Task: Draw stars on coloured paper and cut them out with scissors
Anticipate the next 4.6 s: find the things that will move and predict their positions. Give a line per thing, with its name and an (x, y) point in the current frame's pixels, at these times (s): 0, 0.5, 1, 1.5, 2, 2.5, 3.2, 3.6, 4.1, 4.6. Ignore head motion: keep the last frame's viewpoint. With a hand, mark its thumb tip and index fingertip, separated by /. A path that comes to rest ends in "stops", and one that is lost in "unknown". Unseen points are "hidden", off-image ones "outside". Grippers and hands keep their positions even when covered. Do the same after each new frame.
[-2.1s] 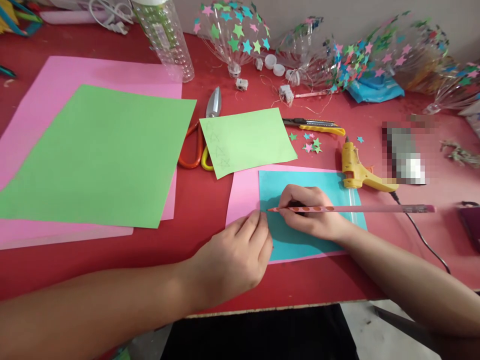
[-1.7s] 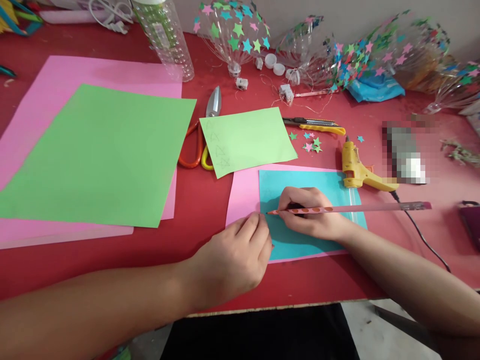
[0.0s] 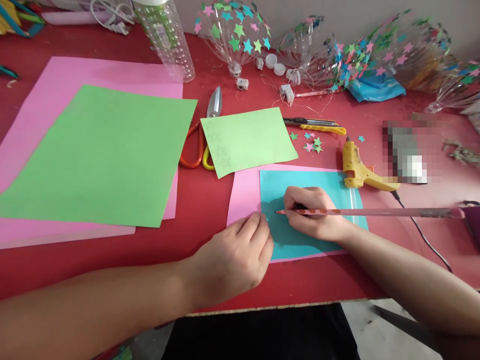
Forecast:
pink pencil: (367, 212) (360, 215) (349, 222) (360, 222) (368, 217) (366, 224) (358, 231) (361, 195) (333, 233) (350, 217)
left hand: (266, 242)/(268, 229) (266, 242)/(267, 231) (265, 241)/(268, 230) (264, 242)/(267, 231) (263, 241)/(267, 230) (263, 242)/(267, 230) (263, 241)/(269, 230) (271, 229)/(271, 202) (276, 227)/(271, 187) (265, 209)/(266, 188)
right hand: (291, 213)/(298, 217) (287, 212)/(292, 215) (281, 210)/(284, 215) (286, 208)/(292, 214) (293, 207)/(301, 212) (289, 210)/(296, 216) (285, 215)/(293, 224) (291, 184)/(299, 189) (287, 191)/(280, 194) (291, 222)/(292, 217)

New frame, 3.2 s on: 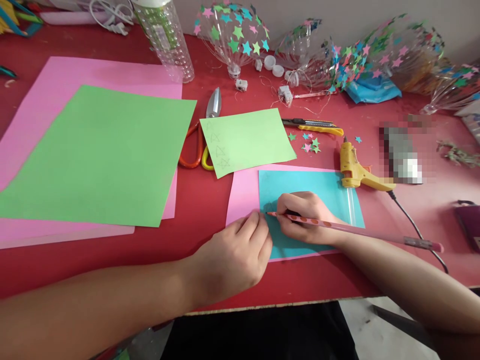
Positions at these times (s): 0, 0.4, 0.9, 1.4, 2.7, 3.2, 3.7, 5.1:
pink pencil: (354, 230) (358, 194) (330, 232) (347, 216) (361, 239) (367, 237) (374, 237) (360, 249)
left hand: (261, 240)/(267, 230) (270, 229)/(269, 201) (275, 227)/(269, 187) (264, 209)/(265, 188) (265, 217)/(276, 187) (265, 217)/(276, 188) (264, 217)/(277, 188) (260, 213)/(276, 189)
right hand: (283, 215)/(291, 223) (289, 184)/(297, 189) (285, 191)/(279, 194) (289, 221)/(290, 217) (287, 222)/(293, 229) (291, 222)/(297, 229) (296, 228)/(303, 234) (287, 228)/(289, 233)

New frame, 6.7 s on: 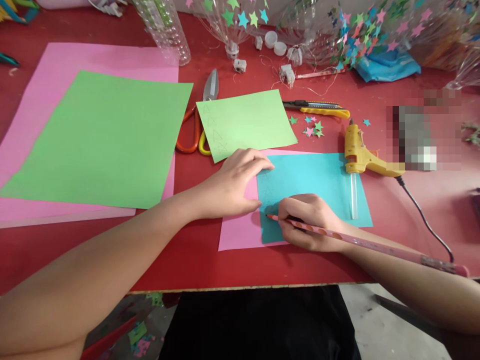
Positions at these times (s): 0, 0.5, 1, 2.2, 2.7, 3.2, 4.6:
pink pencil: (366, 244) (380, 200) (362, 217) (366, 228) (373, 221) (375, 214) (361, 230)
left hand: (258, 198)/(273, 173) (268, 205)/(277, 173) (263, 208)/(273, 168) stops
right hand: (287, 222)/(291, 229) (299, 189)/(304, 201) (285, 221)/(288, 230) (287, 215)/(292, 223) (289, 218)/(298, 223) (293, 221)/(300, 227) (283, 222)/(289, 228)

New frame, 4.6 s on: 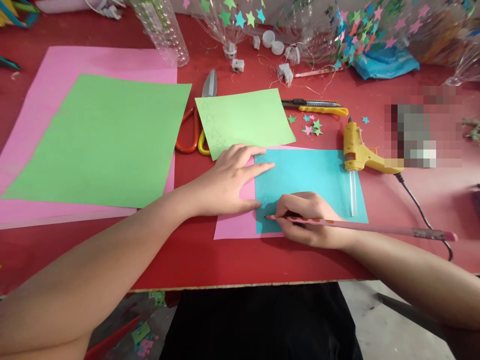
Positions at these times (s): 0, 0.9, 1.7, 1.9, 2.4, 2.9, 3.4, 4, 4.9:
pink pencil: (360, 227) (375, 220) (370, 237) (370, 238) (365, 202) (376, 191) (323, 164) (346, 160) (346, 168)
blue paper sheet: (308, 189) (308, 189) (308, 189) (308, 189) (308, 189) (308, 205) (305, 204) stops
left hand: (262, 205)/(273, 167) (264, 206)/(276, 169) (261, 205)/(276, 169) (262, 205)/(275, 168) (261, 203)/(274, 167) (256, 180)/(267, 170) stops
right hand: (282, 220)/(288, 226) (291, 214)/(298, 219) (285, 226)/(292, 234) (285, 228)/(289, 236) (297, 171)/(295, 171) (292, 179)/(293, 180) (288, 174)/(291, 175) (300, 166)/(304, 168) (288, 180)/(289, 176)

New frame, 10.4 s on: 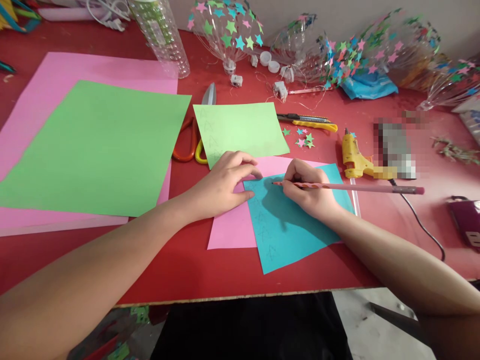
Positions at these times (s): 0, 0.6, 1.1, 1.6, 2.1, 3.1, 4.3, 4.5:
pink pencil: (348, 187) (345, 194) (340, 198) (336, 170) (344, 190) (341, 192) (350, 190) (342, 196)
right hand: (286, 184)/(294, 186) (282, 189)/(291, 191) (279, 194)/(286, 196) (289, 167)/(294, 179) (283, 196)/(287, 199) (282, 192)/(287, 193) (285, 197)/(290, 199) (281, 198)/(286, 199)

